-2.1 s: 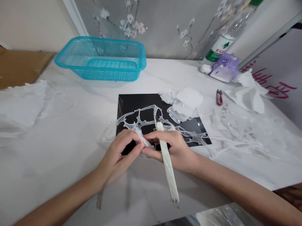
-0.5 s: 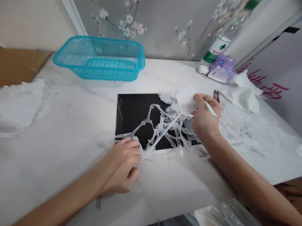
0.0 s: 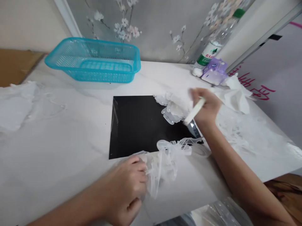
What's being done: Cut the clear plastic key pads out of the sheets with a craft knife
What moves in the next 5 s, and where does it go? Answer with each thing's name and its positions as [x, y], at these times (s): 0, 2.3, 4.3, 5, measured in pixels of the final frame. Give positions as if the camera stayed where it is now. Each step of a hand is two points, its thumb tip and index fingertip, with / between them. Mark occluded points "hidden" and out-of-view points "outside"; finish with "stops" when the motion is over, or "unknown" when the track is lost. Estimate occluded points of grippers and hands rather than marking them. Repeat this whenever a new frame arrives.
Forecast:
white craft knife: [195, 111] [203, 145] outside [155, 105]
clear plastic sheet of key pads: [17, 107] hidden [114, 204] [122, 168]
clear plastic key pad: hidden hidden [157, 119] [147, 112]
right hand: [194, 92]/[190, 95] [175, 128]/[173, 125] outside/[132, 224] [139, 107]/[139, 107]

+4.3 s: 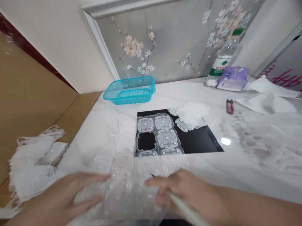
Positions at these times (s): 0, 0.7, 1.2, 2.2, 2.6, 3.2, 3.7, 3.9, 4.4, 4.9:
white craft knife: [182, 206] [166, 114] [164, 119] [158, 116] [156, 114] [161, 114] [161, 114] [163, 111] [172, 101] [148, 125]
clear plastic sheet of key pads: [138, 166] [144, 161] [144, 159] [144, 161] [144, 161] [144, 161] [144, 161] [144, 162] [144, 160] [142, 160]
clear plastic key pad: [163, 121] [156, 118] stops
right hand: [156, 205]/[150, 193] [154, 116]/[155, 116] [149, 126]/[149, 128] [151, 126]/[150, 130] [154, 125]/[152, 130] [159, 124]/[155, 129] [155, 126]/[151, 129] [157, 125]/[152, 128] [150, 106]/[152, 112] [151, 127]/[152, 129]

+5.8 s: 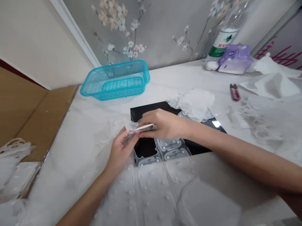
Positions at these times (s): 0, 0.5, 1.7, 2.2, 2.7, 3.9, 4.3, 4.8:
white craft knife: [143, 127] [144, 118] [226, 110] [188, 112] [183, 111] [181, 105] [195, 96] [160, 122]
clear plastic key pad: [134, 128] [135, 125] [199, 101] hidden hidden hidden hidden hidden
left hand: [139, 133]/[142, 129] [141, 135]/[143, 138] [137, 132]/[124, 126] [163, 152]/[164, 134] [162, 152]/[164, 134] [163, 152]/[164, 134] [156, 146]/[157, 136] [147, 137]/[142, 126]
right hand: [140, 135]/[142, 134] [142, 120]/[145, 124] [213, 94]/[196, 100] [166, 124]/[165, 123] [163, 124]/[163, 124] [168, 122]/[169, 125] [165, 100]/[170, 106] [159, 125]/[159, 125]

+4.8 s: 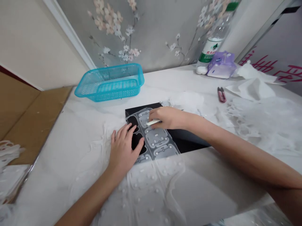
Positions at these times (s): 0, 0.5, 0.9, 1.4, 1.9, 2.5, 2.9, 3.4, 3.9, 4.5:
white craft knife: [154, 122] [152, 122] [148, 127] [149, 128] [156, 103] [183, 92] [156, 125] [172, 97] [172, 118] [170, 123]
clear plastic key pad: [146, 117] [145, 117] [142, 121] [134, 132] [151, 109] [183, 101] [188, 101] hidden hidden hidden
left hand: [141, 137]/[136, 127] [141, 137]/[141, 132] [141, 135]/[139, 131] [137, 135]/[138, 136] [147, 142]/[149, 142] [143, 139]/[137, 124] [141, 138]/[139, 133] [153, 153]/[156, 145] [161, 169]/[166, 148] [162, 170]/[166, 148]
right hand: [152, 126]/[153, 125] [152, 124]/[152, 124] [152, 123]/[147, 123] [143, 130]/[138, 130] [161, 101]/[154, 100] [179, 99]/[184, 101] [153, 134]/[161, 135] [162, 98]/[168, 108] [155, 127]/[163, 134] [156, 136]/[159, 142]

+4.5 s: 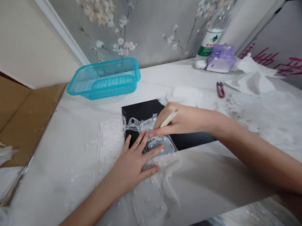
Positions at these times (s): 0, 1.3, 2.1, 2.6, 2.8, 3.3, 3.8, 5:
white craft knife: [167, 121] [185, 129] [189, 121] [228, 88] [171, 102] [176, 105] [237, 73] [165, 110]
clear plastic sheet of key pads: [128, 171] [129, 170] [129, 172] [128, 173] [130, 172] [134, 171] [168, 149] [168, 152]
right hand: [152, 135]/[155, 142] [170, 141]/[169, 142] [176, 133]/[176, 132] [198, 96]/[203, 99] [165, 110]/[165, 113] [173, 115]/[175, 116] [221, 82]/[222, 93] [150, 117]/[150, 118]

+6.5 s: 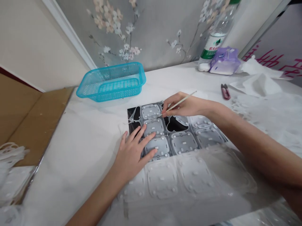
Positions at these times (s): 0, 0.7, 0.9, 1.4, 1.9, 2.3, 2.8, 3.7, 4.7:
white craft knife: [178, 103] [173, 124] [176, 128] [178, 133] [181, 132] [186, 122] [181, 119] [186, 120] [189, 130]
left hand: [155, 149]/[155, 134] [149, 143]/[143, 125] [149, 144]/[145, 125] unknown
right hand: [163, 116]/[164, 116] [152, 130]/[155, 126] [153, 137]/[159, 135] [156, 136]/[159, 137] [161, 136]/[163, 137] [167, 133]/[168, 134] [159, 132]/[163, 131] [167, 132]/[169, 133] [166, 134]/[169, 134]

